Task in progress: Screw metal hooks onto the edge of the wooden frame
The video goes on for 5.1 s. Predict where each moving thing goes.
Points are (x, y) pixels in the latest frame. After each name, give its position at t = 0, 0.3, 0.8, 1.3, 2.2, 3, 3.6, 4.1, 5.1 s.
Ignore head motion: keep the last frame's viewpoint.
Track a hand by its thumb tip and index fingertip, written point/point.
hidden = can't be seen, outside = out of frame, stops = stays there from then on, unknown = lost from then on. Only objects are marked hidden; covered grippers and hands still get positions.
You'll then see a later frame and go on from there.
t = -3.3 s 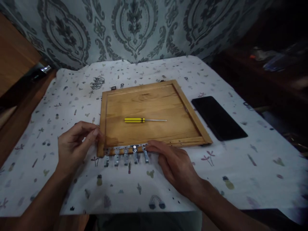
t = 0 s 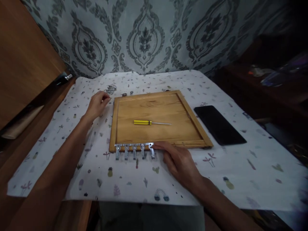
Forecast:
left hand: (132, 99)/(131, 101) (172, 132)/(170, 135) (174, 147)/(169, 148) (175, 145)/(169, 147) (174, 143)/(170, 145) (174, 143)/(171, 145) (176, 144)/(174, 141) (178, 164)/(169, 148) (177, 163)/(170, 150)
right hand: (190, 153)/(174, 147) (190, 154)/(175, 148) (190, 153)/(176, 147) (190, 153)/(175, 148) (190, 153)/(176, 147) (189, 153)/(175, 147) (189, 153)/(175, 146) (189, 154)/(174, 144) (182, 132)/(176, 129)

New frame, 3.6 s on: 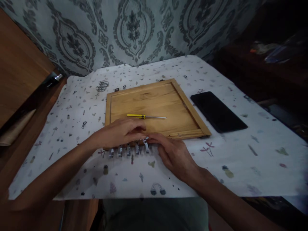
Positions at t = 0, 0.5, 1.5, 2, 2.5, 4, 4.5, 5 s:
yellow and black screwdriver: (143, 116) (143, 116) (138, 118) (134, 112) (160, 124) (154, 127) (146, 130) (142, 133)
left hand: (169, 138)/(168, 135) (174, 158)/(164, 143) (174, 157)/(165, 145) (174, 156)/(165, 145) (176, 156)/(165, 145) (176, 156)/(166, 145) (176, 157)/(167, 144) (176, 157)/(169, 144)
right hand: (184, 146)/(169, 140) (184, 147)/(168, 138) (176, 125)/(170, 123) (158, 116)/(159, 108) (185, 120)/(191, 110) (174, 123)/(174, 113) (167, 124)/(169, 115) (158, 129)/(169, 126)

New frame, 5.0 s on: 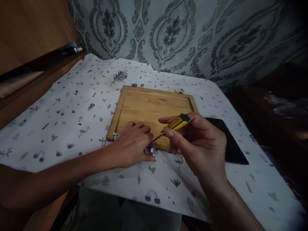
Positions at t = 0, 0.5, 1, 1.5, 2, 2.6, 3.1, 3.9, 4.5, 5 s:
yellow and black screwdriver: (172, 127) (174, 128) (173, 129) (172, 130) (179, 129) (183, 129) (181, 129) (186, 130) (181, 131) (180, 129)
left hand: (176, 162)/(172, 147) (177, 163)/(170, 147) (177, 163)/(172, 147) (177, 162)/(172, 147) (178, 163)/(170, 147) (178, 162)/(170, 148) (178, 163)/(171, 147) (177, 163)/(170, 147) (177, 163)/(171, 147) (169, 127)/(163, 126)
right hand: (184, 129)/(194, 130) (188, 131)/(194, 130) (190, 133)/(192, 128) (191, 135)/(190, 124) (191, 130)/(202, 123) (197, 124)/(199, 123) (196, 127)/(198, 126) (201, 128)/(203, 129) (195, 128)/(197, 129) (196, 129)/(197, 130)

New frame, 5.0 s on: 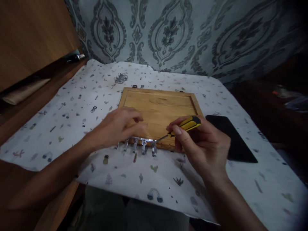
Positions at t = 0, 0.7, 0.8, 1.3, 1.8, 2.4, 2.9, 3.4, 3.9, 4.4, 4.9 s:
yellow and black screwdriver: (180, 128) (181, 128) (180, 127) (177, 129) (178, 129) (177, 127) (176, 127) (179, 123) (184, 121) (189, 120) (189, 119)
left hand: (169, 127)/(164, 126) (135, 101)/(132, 101) (135, 101)/(133, 99) (135, 90)/(133, 87) (137, 89)/(135, 85) (137, 88)/(135, 85) (138, 85)/(136, 82) (176, 130)/(171, 132) (179, 140)/(175, 146) (181, 143)/(181, 146) (180, 144)/(182, 147)

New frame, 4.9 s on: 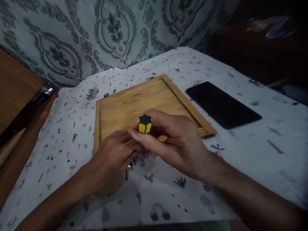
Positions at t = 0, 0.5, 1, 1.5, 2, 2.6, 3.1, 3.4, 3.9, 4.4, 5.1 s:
yellow and black screwdriver: (144, 128) (143, 128) (143, 128) (146, 132) (149, 135) stops
left hand: (162, 150)/(167, 152) (160, 150)/(164, 153) (156, 152)/(157, 147) (172, 171)/(161, 148) (169, 172)/(157, 151) (161, 174)/(158, 153) (163, 173)/(157, 154) (172, 176)/(158, 150) (171, 169)/(160, 151) stops
right hand: (152, 137)/(156, 138) (152, 135)/(159, 140) (153, 136)/(158, 138) (155, 137)/(164, 138) (156, 135)/(160, 134) (157, 133)/(159, 133) (157, 132)/(161, 133) (157, 134)/(160, 133) (154, 136)/(160, 133) (157, 135)/(160, 133) (158, 135)/(160, 133)

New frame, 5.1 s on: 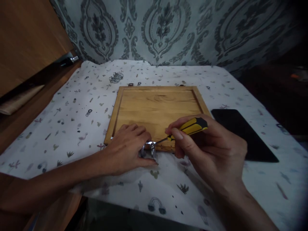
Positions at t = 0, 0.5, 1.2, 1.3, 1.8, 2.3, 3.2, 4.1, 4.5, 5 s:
yellow and black screwdriver: (183, 130) (182, 131) (182, 132) (183, 133) (182, 139) (181, 139) (168, 135) (173, 139) stops
right hand: (192, 132)/(195, 131) (192, 131)/(195, 133) (193, 131)/(196, 131) (194, 129)/(198, 130) (192, 133)/(192, 134) (192, 136)/(193, 137) (193, 135)/(182, 119) (206, 136)/(205, 130) (216, 137)/(209, 118) (204, 141)/(204, 119)

